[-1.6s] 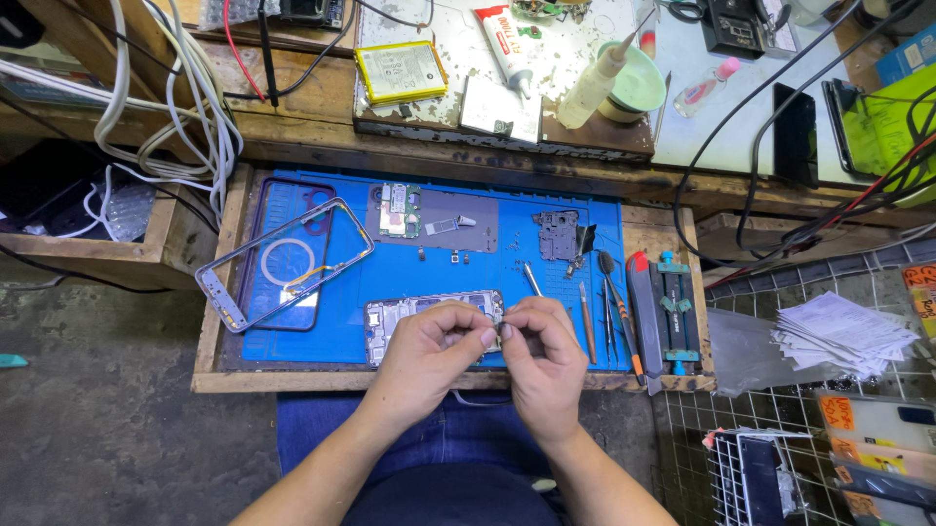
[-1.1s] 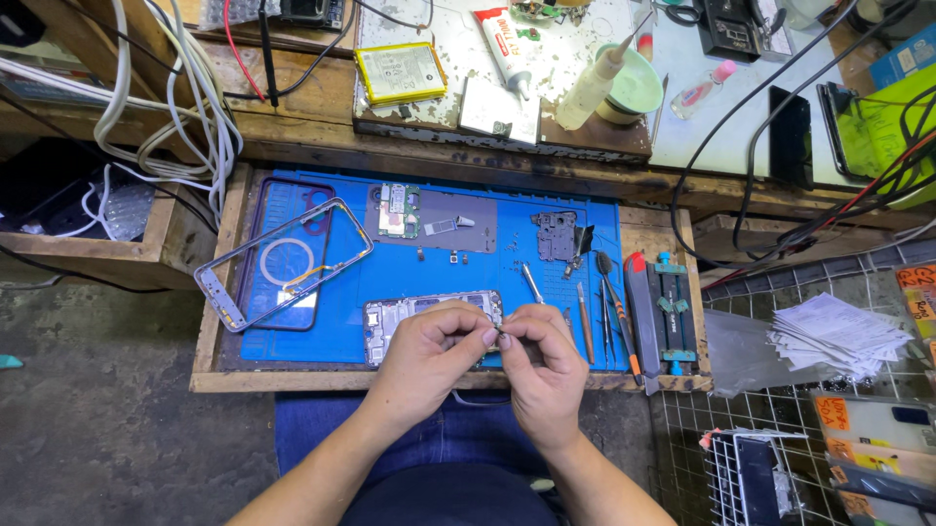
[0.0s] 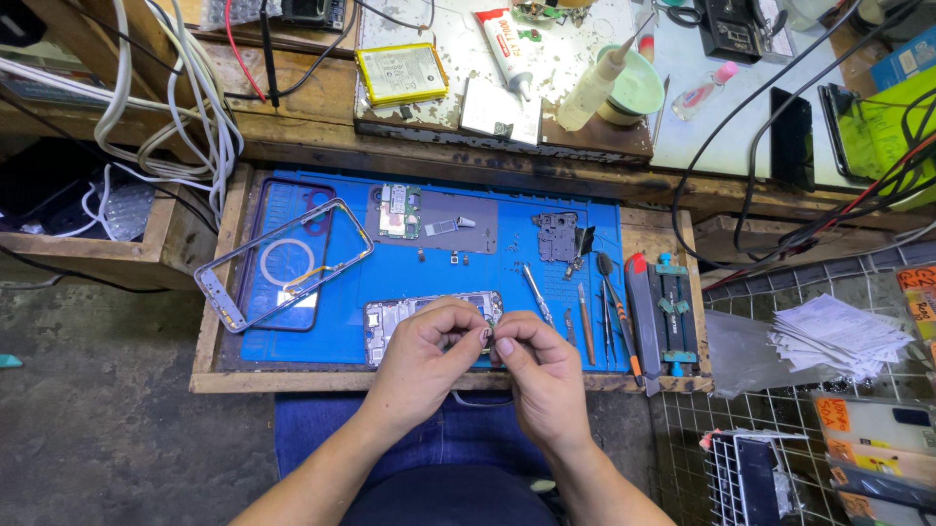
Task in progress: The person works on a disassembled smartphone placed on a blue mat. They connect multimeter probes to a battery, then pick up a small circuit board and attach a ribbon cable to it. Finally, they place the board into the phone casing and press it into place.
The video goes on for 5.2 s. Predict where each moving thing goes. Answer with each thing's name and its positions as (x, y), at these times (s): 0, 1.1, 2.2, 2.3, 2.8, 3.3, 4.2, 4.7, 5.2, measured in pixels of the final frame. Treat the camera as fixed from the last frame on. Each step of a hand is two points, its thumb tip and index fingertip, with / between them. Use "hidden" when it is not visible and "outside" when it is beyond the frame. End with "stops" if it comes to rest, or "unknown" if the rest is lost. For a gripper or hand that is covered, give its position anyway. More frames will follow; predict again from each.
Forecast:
small green circuit board: (490, 340) (492, 340) (493, 335) (493, 336) (494, 336) (498, 335) (501, 343) (499, 337) (522, 333)
left hand: (484, 335)/(487, 333) (480, 335)/(492, 324) (486, 335)/(486, 314) (487, 335)/(485, 314) (487, 337)/(489, 316) (490, 340)/(496, 320) (497, 357)/(502, 341) (492, 356)/(494, 342) (479, 351)/(475, 333)
right hand: (500, 344)/(496, 336) (512, 343)/(519, 331) (509, 336)/(513, 326) (507, 335)/(511, 327) (509, 334)/(503, 326) (507, 335)/(497, 329) (509, 332)/(502, 325) (522, 325)/(505, 326) (529, 331)/(527, 327)

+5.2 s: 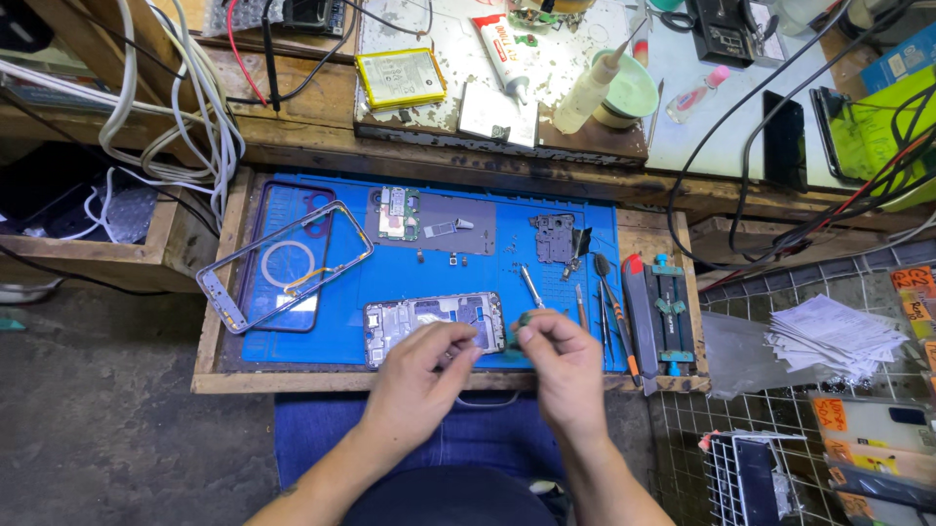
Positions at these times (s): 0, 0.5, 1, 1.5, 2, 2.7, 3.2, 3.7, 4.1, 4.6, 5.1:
small green circuit board: (518, 335) (532, 332) (523, 336) (511, 338) (503, 339) (503, 340) (503, 341) (531, 329) (520, 329) (521, 332) (540, 321)
left hand: (474, 353)/(470, 335) (461, 363)/(463, 310) (459, 369)/(474, 305) (457, 371)/(472, 310) (455, 372)/(469, 312) (455, 373)/(470, 313) (455, 374)/(470, 314) (455, 373)/(470, 313) (462, 372)/(472, 312) (467, 363)/(470, 301) (468, 353)/(476, 291)
right hand: (525, 332)/(522, 329) (537, 333)/(538, 323) (530, 338)/(536, 313) (517, 339)/(512, 317) (512, 341)/(508, 319) (513, 339)/(510, 322) (510, 340)/(506, 323) (542, 336)/(547, 326) (525, 353)/(529, 344) (529, 353)/(534, 344) (548, 341)/(556, 329)

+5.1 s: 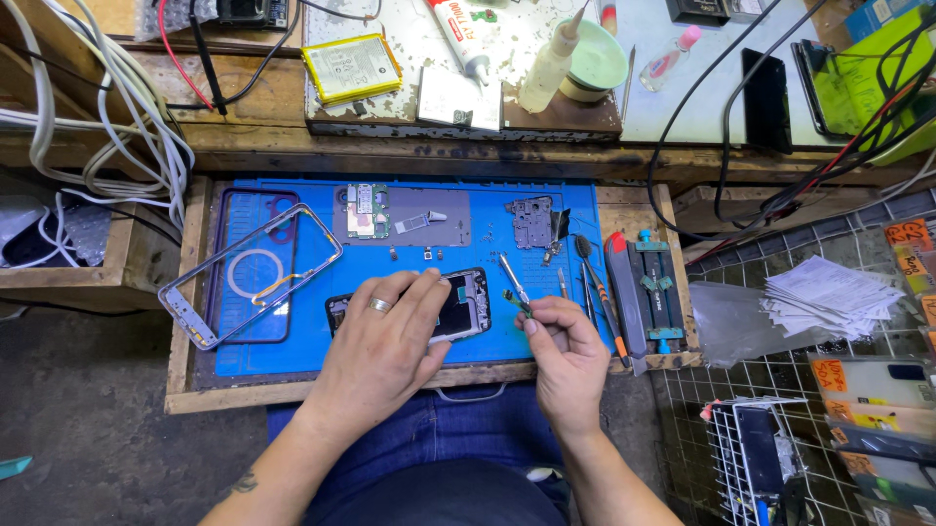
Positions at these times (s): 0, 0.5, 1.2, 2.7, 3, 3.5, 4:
small green circuit board: (519, 305) (518, 315) (517, 328) (490, 313) (484, 325) (468, 364) (473, 332)
smartphone chassis with metal midplate: (409, 313) (419, 318) (419, 317) (451, 236) (438, 250) (441, 250) (448, 258)
left hand: (443, 346)/(444, 282) (451, 354)/(458, 286) (440, 358)/(464, 287) (417, 324)/(378, 262) (432, 323)/(426, 277) stops
right hand: (529, 325)/(536, 313) (535, 323)/(537, 312) (534, 326)/(526, 321) (509, 312)/(503, 310) (504, 326)/(500, 319) (490, 354)/(480, 351) (493, 336)/(489, 328)

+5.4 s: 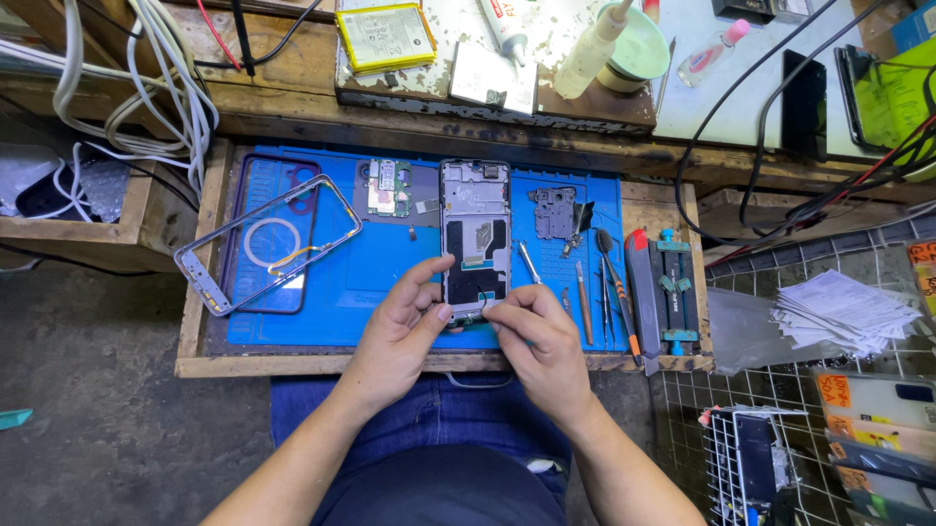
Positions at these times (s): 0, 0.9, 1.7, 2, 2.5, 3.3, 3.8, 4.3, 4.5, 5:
left hand: (450, 308)/(453, 258) (457, 324)/(463, 306) (462, 333)/(467, 298) (464, 337)/(468, 298) (467, 339)/(471, 299) (465, 335)/(467, 292) (462, 333)/(468, 294) (455, 319)/(466, 302) stops
right hand: (500, 326)/(489, 310) (492, 328)/(490, 312) (489, 327)/(487, 312) (480, 329)/(476, 312) (474, 326)/(479, 313) (499, 319)/(496, 300) (502, 336)/(502, 321) stops

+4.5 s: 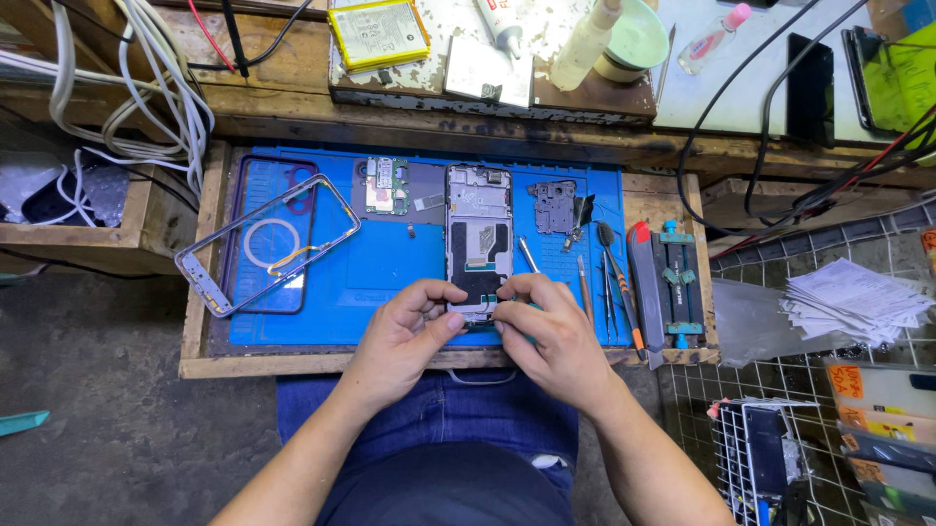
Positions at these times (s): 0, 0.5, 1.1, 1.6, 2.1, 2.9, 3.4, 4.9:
right hand: (500, 327)/(495, 313) (501, 328)/(498, 312) (496, 337)/(499, 318) (512, 323)/(524, 290) (510, 317)/(526, 281) (501, 320)/(520, 272) (498, 318)/(516, 266) (494, 310)/(500, 267)

